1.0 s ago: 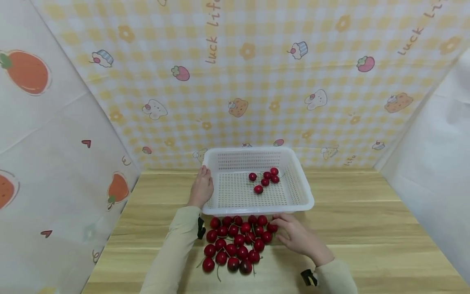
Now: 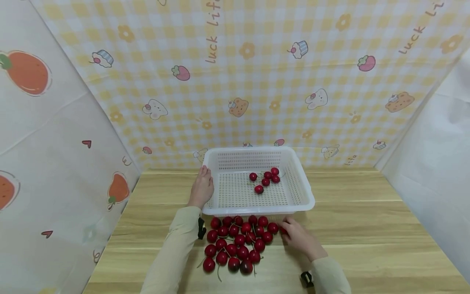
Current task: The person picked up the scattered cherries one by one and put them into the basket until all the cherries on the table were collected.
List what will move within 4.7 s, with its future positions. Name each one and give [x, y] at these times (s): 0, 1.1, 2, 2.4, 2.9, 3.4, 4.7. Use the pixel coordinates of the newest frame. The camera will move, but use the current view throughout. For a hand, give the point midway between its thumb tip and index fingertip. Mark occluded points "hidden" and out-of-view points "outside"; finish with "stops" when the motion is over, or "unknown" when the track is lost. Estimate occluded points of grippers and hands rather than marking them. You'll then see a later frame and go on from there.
red cherry: [283, 230] [286, 218] [264, 153] [262, 163] [258, 173] stops
right hand: [279, 231] [279, 223] [261, 156] [259, 167] [260, 167] [257, 166] [271, 237]

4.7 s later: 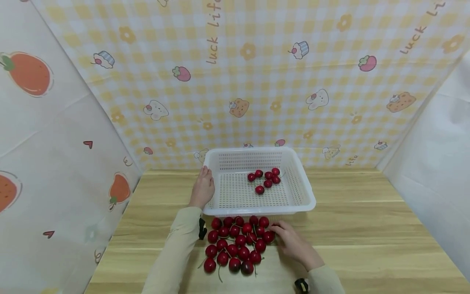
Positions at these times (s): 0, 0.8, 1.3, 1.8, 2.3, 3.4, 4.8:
red cherry: [275, 227] [284, 240] [279, 217] [272, 158] [276, 178] hidden [275, 187]
right hand: [272, 238] [280, 245] [272, 221] [268, 164] [276, 179] [264, 185] [267, 246]

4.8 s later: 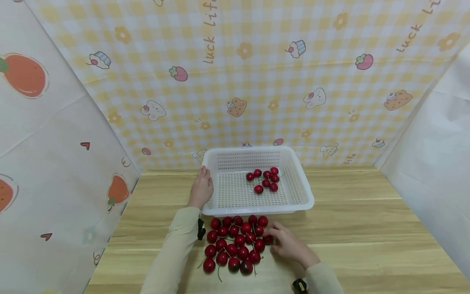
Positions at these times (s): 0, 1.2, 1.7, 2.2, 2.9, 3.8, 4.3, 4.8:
red cherry: [268, 239] [274, 230] [262, 171] [258, 169] [257, 176] [259, 183] stops
right hand: [266, 245] [269, 235] [257, 176] [257, 171] [256, 180] [256, 180] [251, 182] [253, 264]

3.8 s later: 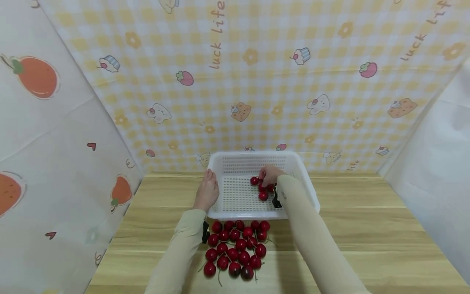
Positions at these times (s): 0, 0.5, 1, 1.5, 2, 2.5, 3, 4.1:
red cherry: [255, 262] [255, 262] [255, 262] [256, 259] [256, 258] [257, 261] hidden [276, 177]
right hand: [259, 184] [254, 186] [254, 269] [252, 279] [250, 271] [251, 272] [253, 271] [271, 182]

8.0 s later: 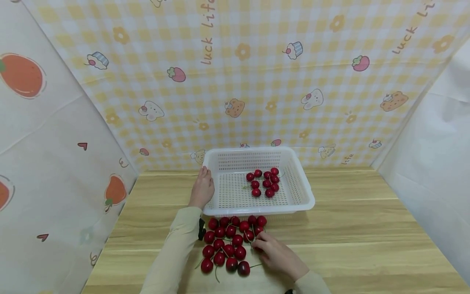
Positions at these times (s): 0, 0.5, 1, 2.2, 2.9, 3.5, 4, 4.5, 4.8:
red cherry: [258, 247] [258, 248] [259, 247] [272, 210] [266, 168] [274, 177] [281, 184] [283, 194] [283, 194]
right hand: [253, 254] [252, 252] [254, 252] [268, 215] [262, 173] [275, 179] [281, 184] [278, 184] [265, 176]

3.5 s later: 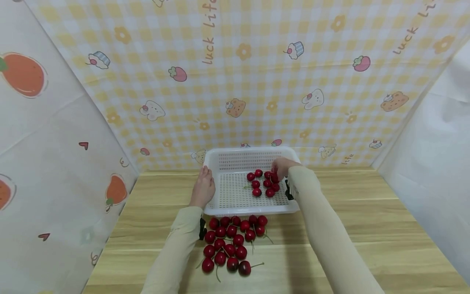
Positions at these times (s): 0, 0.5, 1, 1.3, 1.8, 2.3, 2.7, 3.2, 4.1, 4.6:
red cherry: [275, 177] [282, 183] [284, 194] stops
dark red cherry: [245, 268] [245, 268] [245, 268] [245, 268] [245, 268] [244, 267] [243, 270] [245, 271] [246, 269] [254, 247]
right hand: [276, 178] [281, 184] [278, 183] [266, 175] [249, 220] [239, 271] [240, 277] [239, 279] [240, 276] [248, 253]

